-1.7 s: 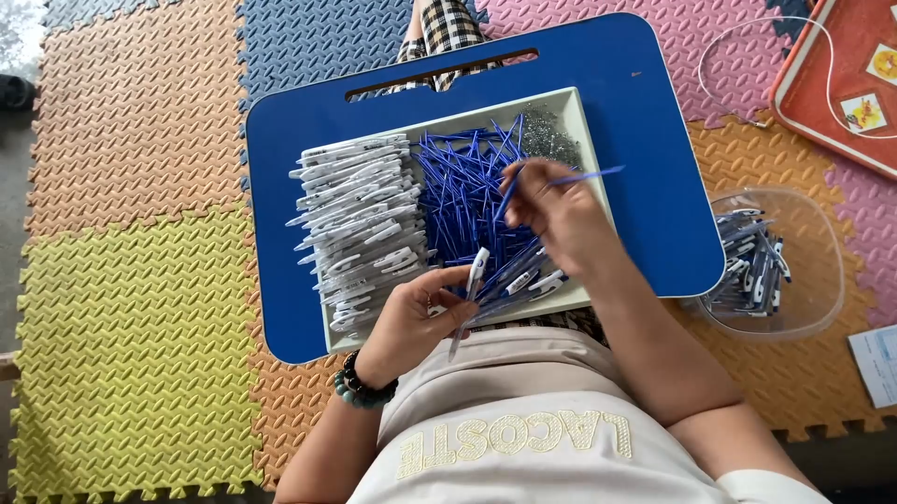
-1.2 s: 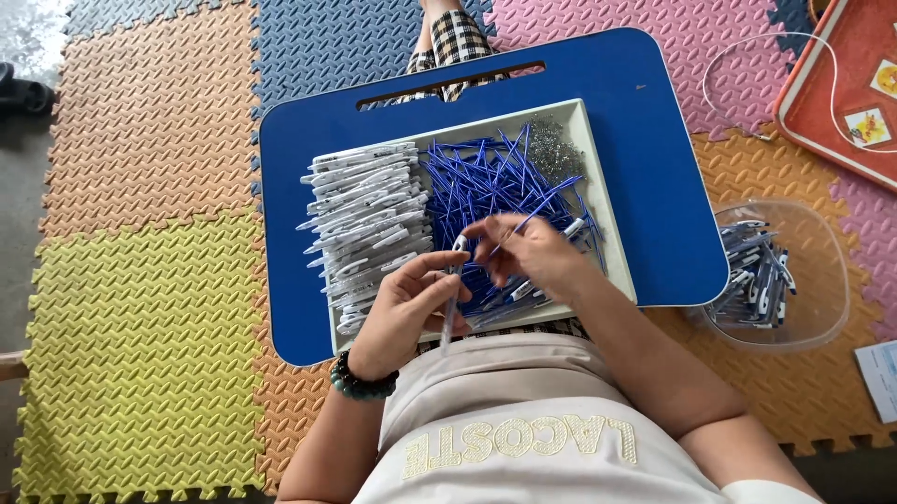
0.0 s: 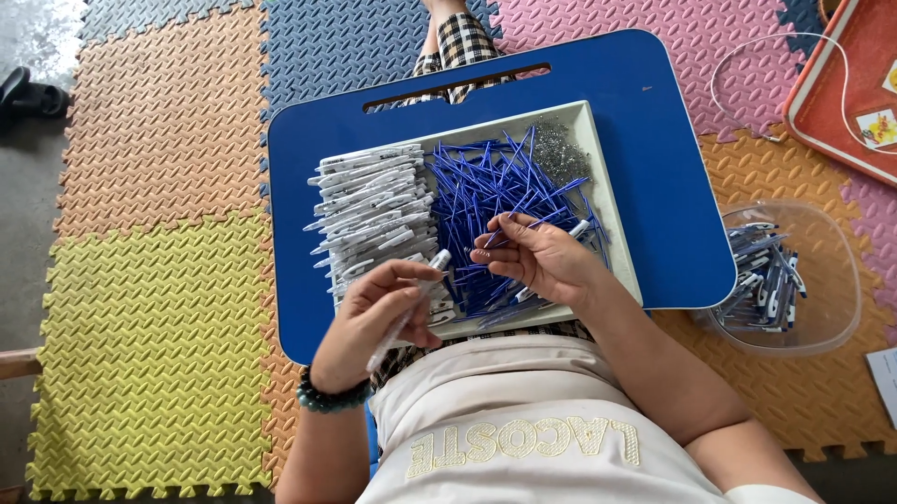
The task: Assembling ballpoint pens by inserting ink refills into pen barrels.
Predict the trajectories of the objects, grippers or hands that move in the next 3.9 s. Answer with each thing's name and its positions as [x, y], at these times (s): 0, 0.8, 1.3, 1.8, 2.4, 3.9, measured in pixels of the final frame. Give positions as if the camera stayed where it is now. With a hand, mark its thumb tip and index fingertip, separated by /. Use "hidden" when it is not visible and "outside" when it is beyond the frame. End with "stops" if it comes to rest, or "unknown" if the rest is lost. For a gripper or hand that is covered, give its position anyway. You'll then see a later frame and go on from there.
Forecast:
blue ink refill: [521, 232] [606, 126] [554, 195] [574, 174] [545, 230] [514, 301]
clear pen barrel with white clip: [409, 309] [380, 256] hidden hidden hidden hidden
clear pen barrel with white clip: hidden hidden hidden [526, 275] [451, 272] [468, 275]
left hand: [414, 290]/[436, 271] [372, 260]/[379, 250] [526, 298]/[520, 292] [507, 287]/[503, 275] [458, 266]/[457, 218] [473, 276]/[456, 228]
right hand: [511, 216]/[496, 224] [585, 131]/[583, 138] [531, 202]/[522, 182] [552, 193]/[553, 189] [503, 247]/[508, 237] [473, 276]/[482, 282]

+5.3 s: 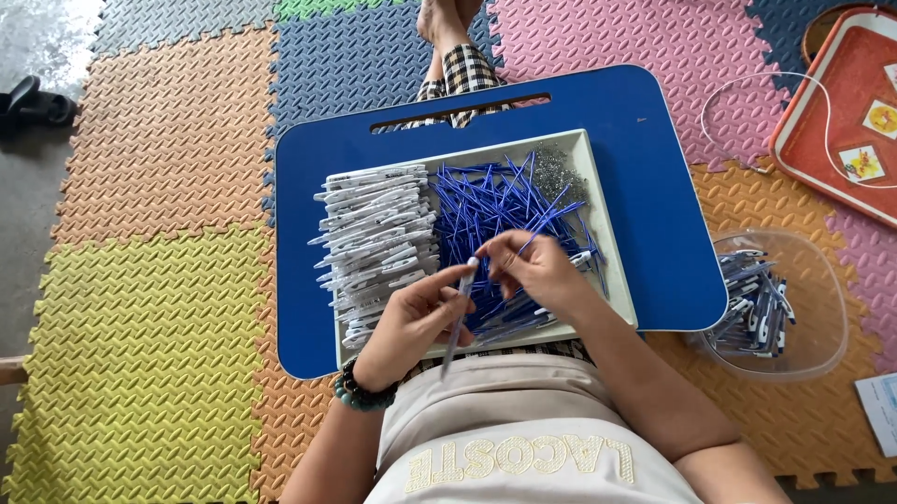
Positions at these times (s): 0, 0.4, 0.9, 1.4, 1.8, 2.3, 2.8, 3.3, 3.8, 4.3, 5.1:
blue ink refill: [530, 239] [510, 262] [510, 253] [538, 263] [781, 228] [753, 253] [767, 256] [773, 254] [776, 251] [716, 264] [555, 266]
clear pen barrel with white clip: [458, 316] [437, 312] [443, 272] [485, 269] [667, 233] [660, 254] [667, 265] [673, 265] [664, 264] [605, 261] [466, 225]
left hand: [461, 300]/[467, 267] [443, 286]/[457, 284] [440, 288]/[455, 259] [477, 279]/[484, 260] [476, 275]/[480, 247] [465, 273]/[469, 248] [449, 267]/[451, 242] [450, 268]/[453, 244] [445, 267]/[447, 243] [559, 297]/[561, 249] [471, 237]/[475, 213]
right hand: [491, 242]/[487, 254] [485, 259]/[472, 272] [487, 253]/[480, 272] [484, 291]/[484, 260] [706, 214]/[701, 213] [684, 242]/[681, 243] [707, 250]/[694, 244] [711, 242]/[701, 246] [702, 239]/[711, 252] [616, 264]/[630, 249] [515, 281]/[521, 277]

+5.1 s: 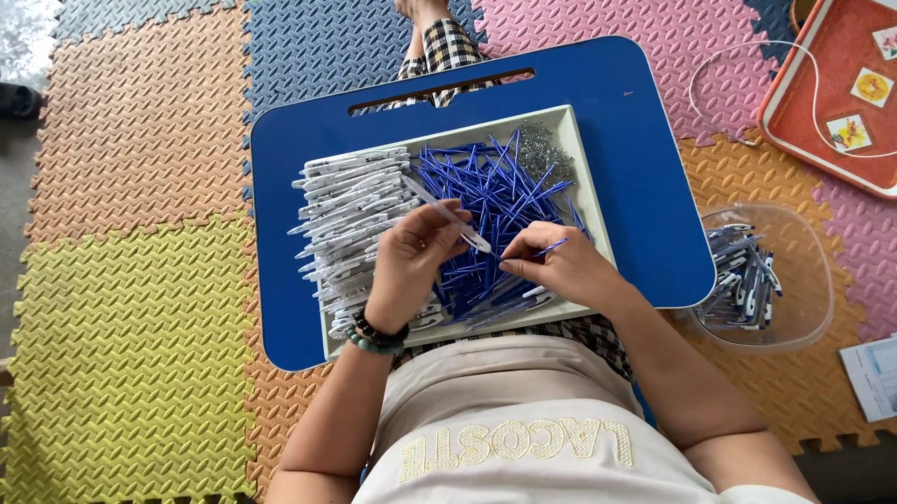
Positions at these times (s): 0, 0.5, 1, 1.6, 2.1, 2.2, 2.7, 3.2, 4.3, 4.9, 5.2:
blue ink refill: [541, 252] [537, 246] [598, 267] [776, 248] [733, 250] [747, 249] [765, 244] [746, 238] [770, 240] [736, 239] [731, 239]
clear pen barrel with white clip: [447, 214] [417, 210] [519, 253] [682, 254] [635, 254] [641, 241] [665, 256] [638, 237] [658, 239] [636, 239] [631, 239]
left hand: [454, 226]/[457, 201] [421, 221]/[419, 193] [509, 285]/[522, 261] [466, 266]/[472, 236] [460, 263]/[467, 235] [458, 263]/[463, 235] [448, 260]/[453, 231] [449, 262]/[455, 233] [448, 261]/[454, 230] [447, 254]/[450, 224] [438, 252]/[442, 223]
right hand: [501, 269]/[506, 265] [500, 265]/[502, 258] [519, 261]/[521, 251] [732, 228]/[711, 227] [664, 237]/[656, 237] [683, 233]/[673, 233] [703, 230]/[693, 234] [678, 233]/[671, 233] [701, 226]/[692, 222] [666, 230]/[663, 227] [665, 236]/[656, 230]

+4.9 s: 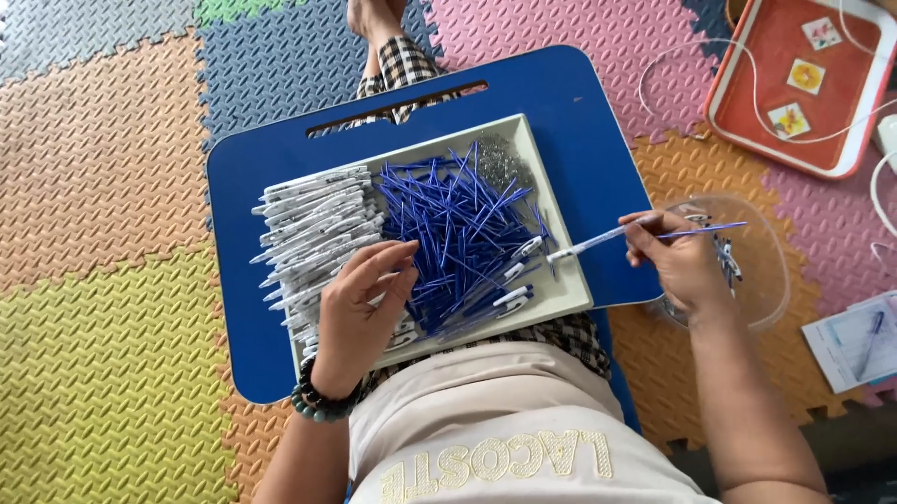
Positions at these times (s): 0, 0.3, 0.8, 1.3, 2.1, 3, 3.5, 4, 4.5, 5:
blue ink refill: [697, 231] [693, 231] [696, 242] [544, 272] [536, 195] hidden hidden [487, 223] [488, 243] [485, 251]
clear pen barrel with white clip: [603, 238] [599, 238] [587, 254] [467, 291] [310, 223] hidden hidden hidden hidden hidden
clear pen barrel with white clip: hidden hidden hidden hidden hidden [491, 286] [477, 254] [443, 303] [431, 295] [428, 287]
blue ink refill: hidden hidden hidden hidden hidden hidden hidden [442, 288] [432, 279] [428, 275]
left hand: [414, 271]/[414, 241] [405, 270]/[406, 240] [425, 276]/[427, 247] [457, 310]/[464, 291] [300, 225]/[291, 228] [480, 287]/[480, 281] [470, 275]/[463, 240] [434, 309]/[427, 254] [433, 307]/[431, 273] [436, 303]/[428, 264]
right hand: [630, 227]/[627, 224] [630, 232]/[622, 227] [607, 258]/[598, 242] [469, 297]/[461, 285] [527, 230]/[521, 215] [525, 267]/[522, 257] [507, 233]/[500, 219] [472, 254]/[471, 247] [463, 266]/[467, 259] [456, 281]/[459, 270]

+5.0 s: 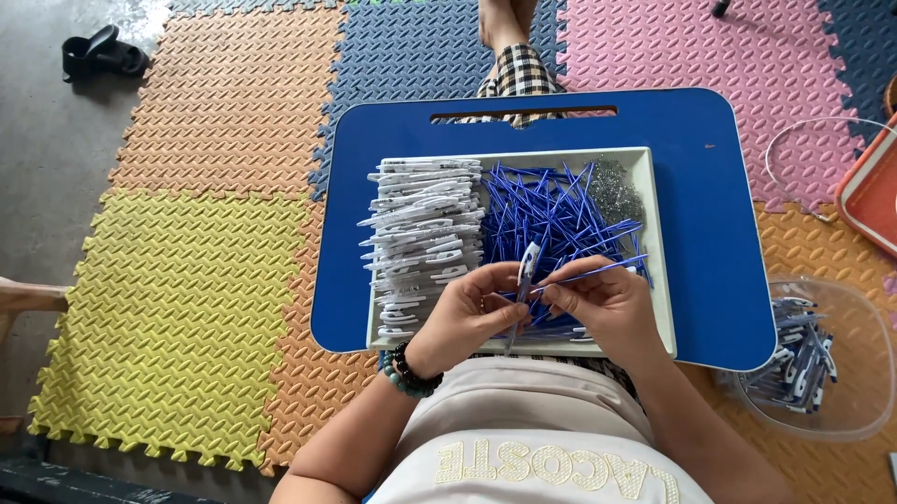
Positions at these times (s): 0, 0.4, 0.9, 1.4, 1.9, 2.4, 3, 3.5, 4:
blue ink refill: [590, 273] [601, 269] [598, 288] [589, 308] [611, 263] [660, 222] [595, 266] [584, 268] [588, 277]
clear pen barrel with white clip: [521, 291] [527, 284] [527, 290] [527, 288] [529, 300] [514, 322] [509, 317] [488, 286] [491, 255]
blue ink refill: [524, 280] [528, 275] [528, 279] [528, 275] [538, 270] [581, 229] hidden hidden hidden
left hand: [526, 309]/[526, 269] [534, 306]/[527, 259] [537, 311]/[528, 265] [534, 312]/[521, 265] [536, 316]/[529, 273] [517, 339]/[522, 293] [517, 323]/[518, 281] [477, 268]/[500, 268] [490, 271]/[507, 252]
right hand: [551, 293]/[558, 284] [554, 279]/[565, 270] [544, 284]/[559, 280] [539, 283]/[552, 287] [562, 247]/[560, 239] [615, 190]/[602, 197] [537, 252]/[524, 257] [552, 249]/[538, 253] [545, 261]/[535, 269]

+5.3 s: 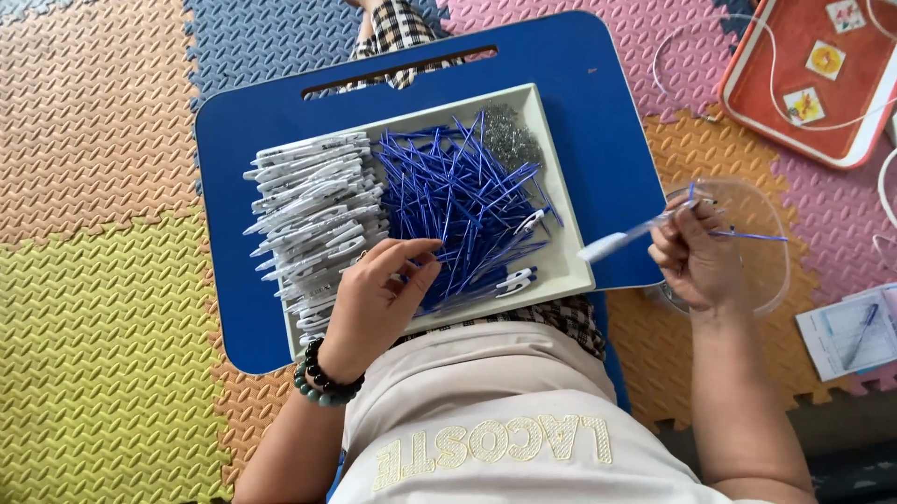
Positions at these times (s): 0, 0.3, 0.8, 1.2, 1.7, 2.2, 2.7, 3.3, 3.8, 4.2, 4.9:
blue ink refill: [740, 235] [754, 237] [750, 230] [651, 272] [661, 167] [667, 109] [587, 120] [439, 178] [463, 175] [475, 189] [485, 192]
clear pen barrel with white clip: [634, 232] [649, 244] [628, 223] [559, 252] [485, 268] [526, 325] [495, 285] [476, 251] [431, 229] [397, 220] [304, 204]
left hand: [435, 271]/[441, 247] [432, 273]/[438, 247] [441, 267]/[446, 243] [550, 278]/[557, 250] [492, 283]/[492, 287] [515, 310]/[531, 301] [496, 285]/[501, 273] [484, 270]/[481, 260] [436, 240]/[448, 237] [406, 236]/[407, 218] [301, 211]/[304, 212]
right hand: [687, 214]/[677, 210] [691, 216]/[684, 211] [674, 214]/[669, 209] [567, 263]/[567, 244] [656, 138]/[666, 125] [656, 106]/[665, 112] [512, 121]/[519, 108] [422, 192]/[426, 182] [444, 195]/[447, 185] [444, 208]/[449, 208] [453, 208]/[452, 187]

